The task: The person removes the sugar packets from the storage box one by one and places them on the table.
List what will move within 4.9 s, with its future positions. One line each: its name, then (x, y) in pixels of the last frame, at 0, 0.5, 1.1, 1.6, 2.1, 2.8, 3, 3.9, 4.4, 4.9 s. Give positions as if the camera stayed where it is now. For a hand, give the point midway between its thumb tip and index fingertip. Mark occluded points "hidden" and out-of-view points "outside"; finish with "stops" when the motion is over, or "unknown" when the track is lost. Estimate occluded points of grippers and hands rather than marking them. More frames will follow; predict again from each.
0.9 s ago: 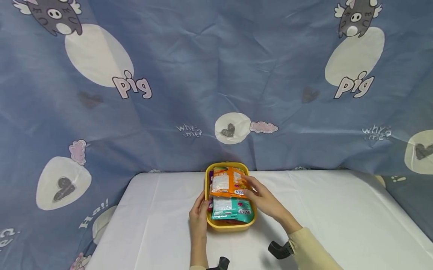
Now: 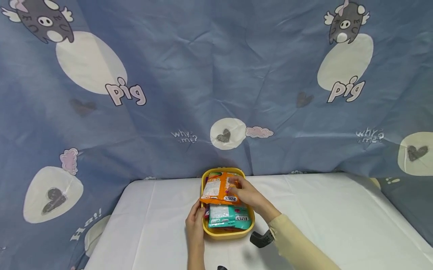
orange candy packet: (221, 188) (219, 186) (225, 189) (244, 197) (247, 198) (259, 194) (261, 193) (270, 192) (273, 193) (274, 195)
right hand: (224, 184) (227, 177) (233, 176) (251, 183) (255, 185) (266, 181) (268, 181) (277, 180) (280, 180) (280, 183)

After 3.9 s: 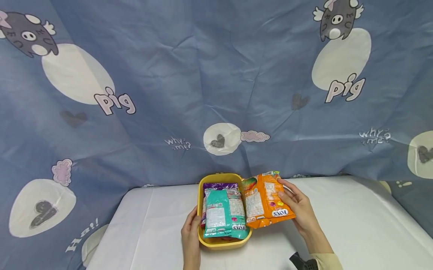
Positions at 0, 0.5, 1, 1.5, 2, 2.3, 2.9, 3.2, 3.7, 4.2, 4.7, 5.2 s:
orange candy packet: (266, 200) (270, 200) (271, 202) (267, 208) (267, 211) stops
right hand: (275, 186) (278, 186) (278, 188) (274, 194) (271, 197) (272, 200) (272, 202) (275, 201) (279, 200) (272, 205) (256, 208) (245, 211)

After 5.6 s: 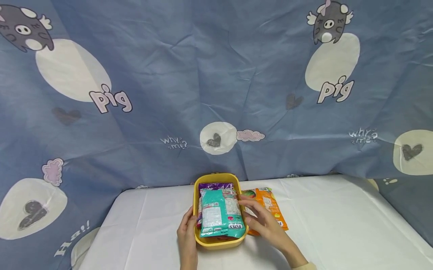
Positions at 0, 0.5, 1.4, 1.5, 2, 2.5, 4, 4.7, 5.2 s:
teal candy packet: (221, 213) (221, 213) (217, 211) (217, 212) (217, 210) (219, 209) (221, 211) (235, 203) (239, 203)
right hand: (238, 210) (225, 206) (219, 204) (219, 205) (222, 202) (222, 200) (229, 197) (242, 190) (246, 189)

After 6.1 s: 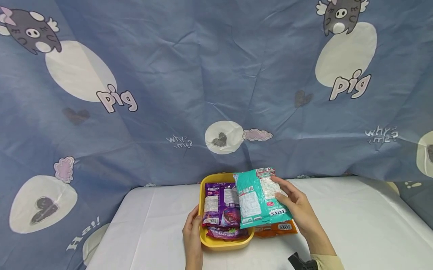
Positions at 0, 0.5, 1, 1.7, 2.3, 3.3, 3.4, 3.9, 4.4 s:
teal candy packet: (260, 198) (265, 198) (271, 198) (279, 197) (283, 196) (300, 198) (302, 199) (306, 203) (308, 206)
right hand: (269, 185) (273, 184) (279, 184) (287, 184) (290, 185) (304, 186) (305, 187) (308, 190) (313, 194)

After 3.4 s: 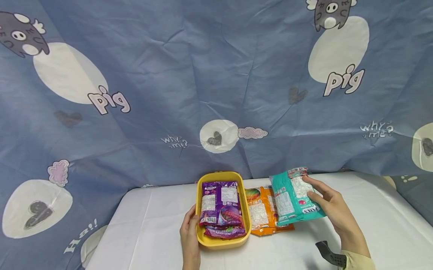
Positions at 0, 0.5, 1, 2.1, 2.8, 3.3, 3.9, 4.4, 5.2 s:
teal candy packet: (297, 197) (301, 200) (304, 204) stops
right hand: (301, 184) (304, 187) (309, 191) (310, 197) (313, 198) (325, 196) (307, 208) (261, 210) (247, 203)

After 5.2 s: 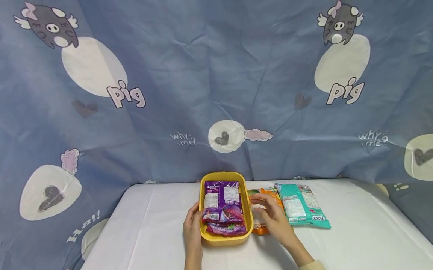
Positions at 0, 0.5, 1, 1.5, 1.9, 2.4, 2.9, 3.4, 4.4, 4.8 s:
right hand: (250, 201) (236, 205) (230, 202) (228, 200) (225, 196) (224, 195) (224, 193) (223, 194) (226, 192) (228, 189)

